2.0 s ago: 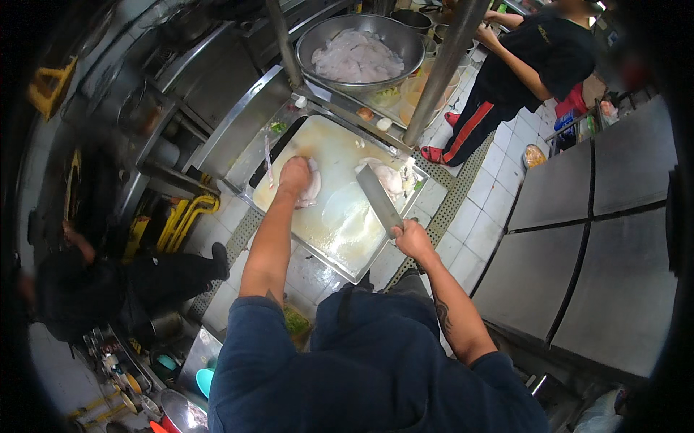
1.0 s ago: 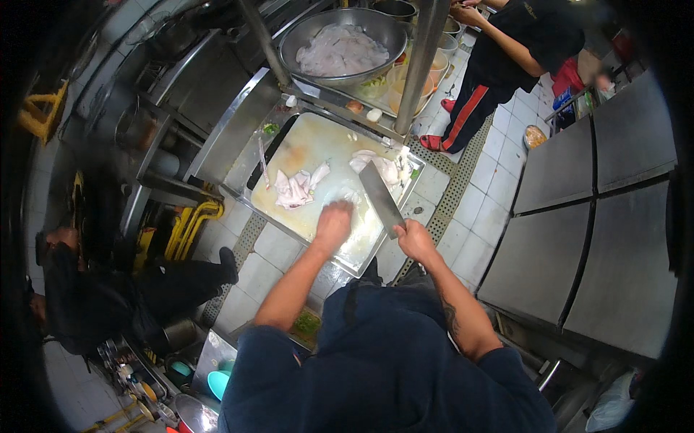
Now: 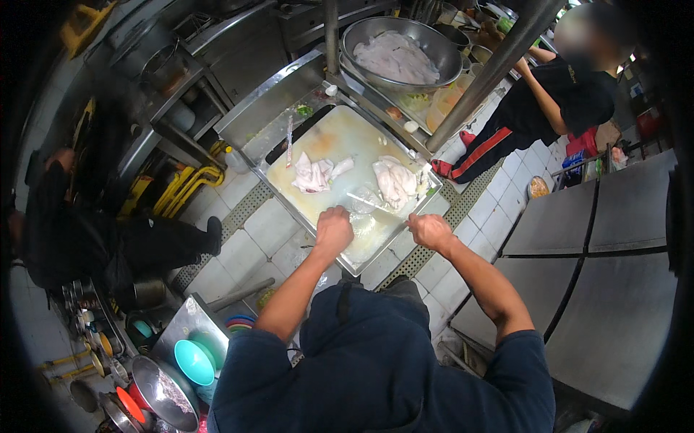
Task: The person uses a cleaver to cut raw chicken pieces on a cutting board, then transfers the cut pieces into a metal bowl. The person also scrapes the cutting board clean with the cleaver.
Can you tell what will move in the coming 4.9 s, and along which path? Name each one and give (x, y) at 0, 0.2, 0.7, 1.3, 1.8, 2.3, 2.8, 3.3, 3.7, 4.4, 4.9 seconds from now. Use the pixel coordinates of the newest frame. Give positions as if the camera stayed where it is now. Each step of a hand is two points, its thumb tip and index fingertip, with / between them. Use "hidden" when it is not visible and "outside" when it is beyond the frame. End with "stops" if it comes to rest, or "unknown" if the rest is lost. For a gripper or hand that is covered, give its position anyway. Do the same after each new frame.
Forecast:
steel cleaver: (381, 211) (375, 219) (385, 227) (392, 199) (394, 199) (376, 210) (370, 211) (366, 228) (359, 210) (377, 206) (392, 198)
raw chicken piece: (342, 168) (342, 168) (342, 168) (343, 158) (360, 200) (352, 211) (352, 209) (354, 210) (356, 211) hidden hidden
left hand: (344, 223)/(344, 218) (334, 220)/(334, 214) (347, 220)/(350, 214) (342, 163)/(337, 163) (360, 195)/(359, 197) (344, 241)/(346, 234) (339, 231)/(344, 217) (336, 237)/(336, 237) (340, 214)/(345, 208) (328, 191)/(327, 182) (320, 174)/(324, 166)
right hand: (413, 225)/(416, 225) (408, 235)/(411, 234) (406, 256)/(411, 257) (405, 226)/(410, 232) (405, 227)/(409, 231) (387, 241)/(391, 246) (394, 237)/(401, 238) (407, 243)/(406, 239) (383, 240)/(386, 238) (390, 234)/(394, 237) (404, 228)/(409, 228)

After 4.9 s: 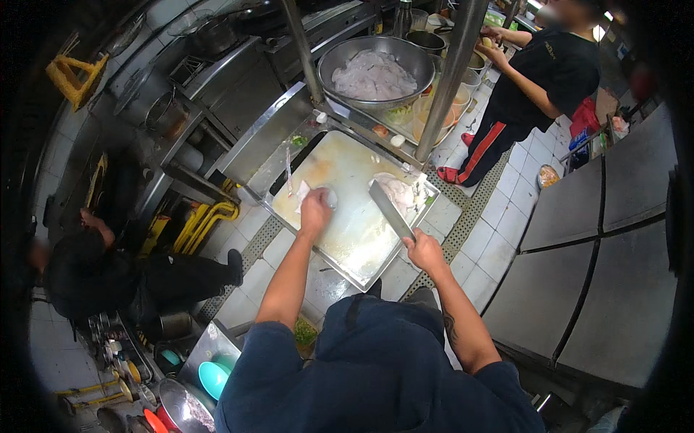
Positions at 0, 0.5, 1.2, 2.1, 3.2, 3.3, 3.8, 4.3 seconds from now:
steel cleaver: (391, 212) (391, 212) (371, 222) (377, 240) (385, 215) (387, 214) (389, 214) (359, 242)
raw chicken piece: (329, 198) (323, 191) (360, 228) (365, 224) hidden hidden hidden hidden
raw chicken piece: hidden hidden hidden hidden (322, 194) (328, 197) (356, 240) (352, 245)
left hand: (322, 199)/(324, 191) (331, 203)/(327, 199) (349, 247)/(355, 234) (339, 248)/(339, 240) (329, 211)/(323, 206) (336, 207)/(328, 204) (360, 202)/(357, 202) (341, 254)/(343, 248)
right hand: (407, 239)/(412, 239) (408, 241)/(414, 241) (391, 252)/(398, 254) (420, 252)/(417, 247) (404, 237)/(411, 237) (405, 237)/(411, 237) (407, 237)/(414, 237) (381, 266)/(387, 268)

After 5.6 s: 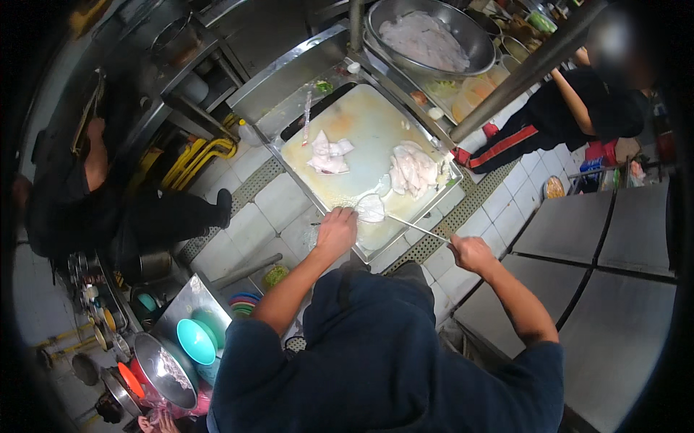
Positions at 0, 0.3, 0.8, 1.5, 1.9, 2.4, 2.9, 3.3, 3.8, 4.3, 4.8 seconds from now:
steel cleaver: (412, 226) (376, 219) (405, 177) (406, 177) (410, 179) (410, 177) (411, 177) (409, 177) (409, 177) (410, 179) (378, 194)
raw chicken piece: (327, 163) (327, 163) (326, 149) (361, 185) (367, 198) (379, 187) (377, 185) (382, 183) (376, 183) (379, 198) (372, 202)
left hand: (351, 222)/(351, 216) (330, 182)/(329, 177) (327, 164)/(325, 157) (365, 191)/(366, 193) (385, 171)/(379, 166) (379, 194)/(374, 189) (374, 189)/(365, 177) (375, 192)/(374, 187) (374, 184)/(374, 180) (371, 218)/(371, 204) (362, 220)/(363, 211)
right hand: (448, 248)/(446, 242) (405, 244)/(410, 244) (418, 207)/(424, 208) (420, 209)/(425, 210) (421, 210)/(427, 212) (422, 207)/(428, 209) (423, 208)/(428, 210) (420, 208)/(427, 210) (421, 208)/(427, 209) (420, 210)/(427, 214) (400, 223)/(407, 224)

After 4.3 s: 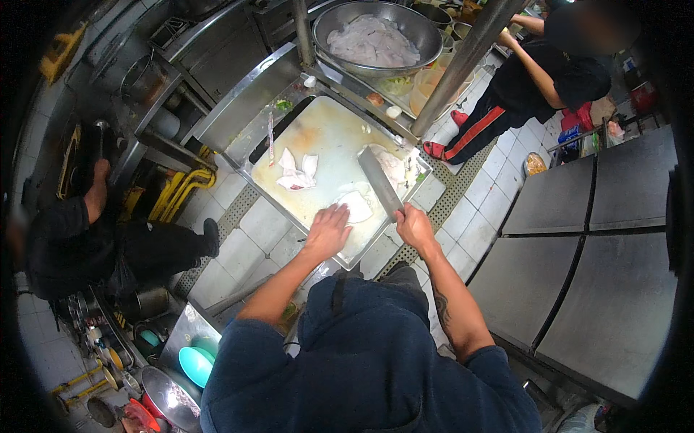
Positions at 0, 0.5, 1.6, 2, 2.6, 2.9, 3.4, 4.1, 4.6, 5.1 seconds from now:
steel cleaver: (382, 184) (353, 204) (372, 214) (365, 238) (379, 184) (377, 184) (380, 184) (355, 200) (357, 208) (374, 208)
raw chicken piece: (309, 165) (309, 165) (309, 165) (309, 165) (309, 159) (313, 163) (353, 201) stops
left hand: (349, 228)/(347, 214) (341, 231)/(340, 222) (339, 233)/(340, 224) (317, 203)/(314, 199) (316, 164)/(304, 159) (315, 169)/(305, 164) (346, 193)/(344, 191) (340, 225)/(343, 210) (336, 230)/(337, 223) (344, 229)/(346, 217)
right hand: (396, 213)/(404, 216) (378, 229)/(385, 229) (411, 232)/(411, 228) (401, 257)/(407, 254) (397, 211)/(402, 212) (396, 212)/(401, 211) (397, 212)/(403, 215) (384, 223)/(391, 222) (399, 221)/(398, 217) (407, 228)/(412, 224)

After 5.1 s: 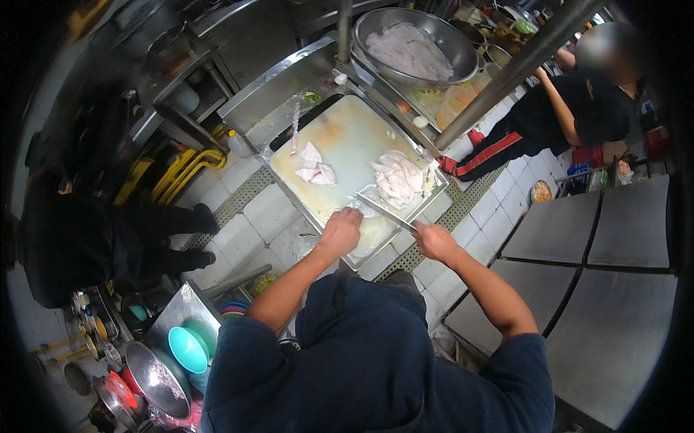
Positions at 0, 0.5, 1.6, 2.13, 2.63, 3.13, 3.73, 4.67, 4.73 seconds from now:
steel cleaver: (387, 213) (382, 209) (397, 190) (385, 189) (384, 200) (377, 214) (395, 233) (393, 191) (393, 190)
raw chicken piece: (325, 171) (325, 175) (370, 195) (369, 196) (369, 200) (372, 197) (372, 198) hidden hidden
raw chicken piece: hidden hidden (307, 175) (307, 175) (307, 175) (307, 175) (307, 175) (330, 166) (334, 164)
left hand: (355, 230)/(359, 218) (328, 184)/(325, 180) (360, 181)/(362, 181) (365, 216)/(366, 211) (359, 231)/(364, 215) (349, 231)/(349, 226) (355, 212)/(359, 204) (333, 176)/(328, 174) (339, 174)/(332, 173)
right hand: (417, 237)/(422, 234) (406, 235)/(413, 236) (408, 219)/(415, 220) (399, 222)/(405, 225) (410, 231)/(410, 228) (409, 234)/(413, 230) (417, 273)/(422, 270) (406, 221)/(412, 223) (406, 220)/(411, 222)

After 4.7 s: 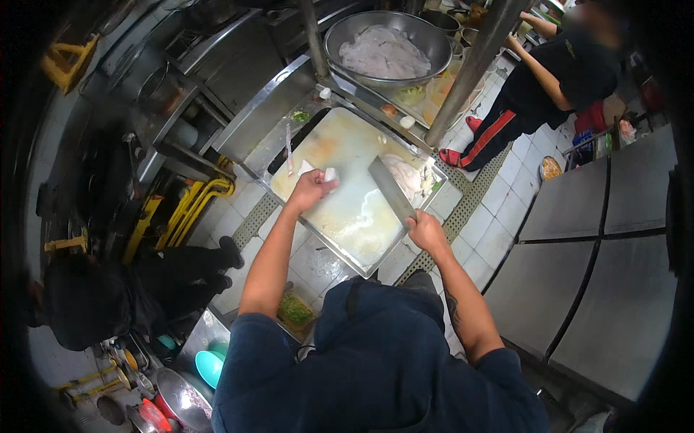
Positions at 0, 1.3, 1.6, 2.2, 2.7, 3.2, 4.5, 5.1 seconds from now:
steel cleaver: (393, 192) (379, 219) (372, 204) (383, 240) (397, 196) (398, 197) (376, 206) (392, 218)
raw chicken piece: (331, 175) (371, 203) (368, 207) (369, 205) hidden hidden hidden hidden
raw chicken piece: (314, 191) (314, 191) (314, 191) (307, 189) (327, 182) (372, 200) (357, 205) (360, 205)
left hand: (336, 185)/(330, 184) (350, 241)/(349, 236) (360, 233)/(363, 218) (319, 205)/(317, 199) (330, 180)/(330, 184) (365, 215)/(365, 205) (351, 236)/(353, 226) (353, 229)/(355, 216)
right hand: (409, 219)/(415, 220) (420, 233)/(420, 229) (407, 226)/(408, 223) (413, 266)/(420, 265) (412, 224)/(418, 225) (412, 226)/(419, 227) (417, 222)/(417, 218) (423, 243)/(425, 239)

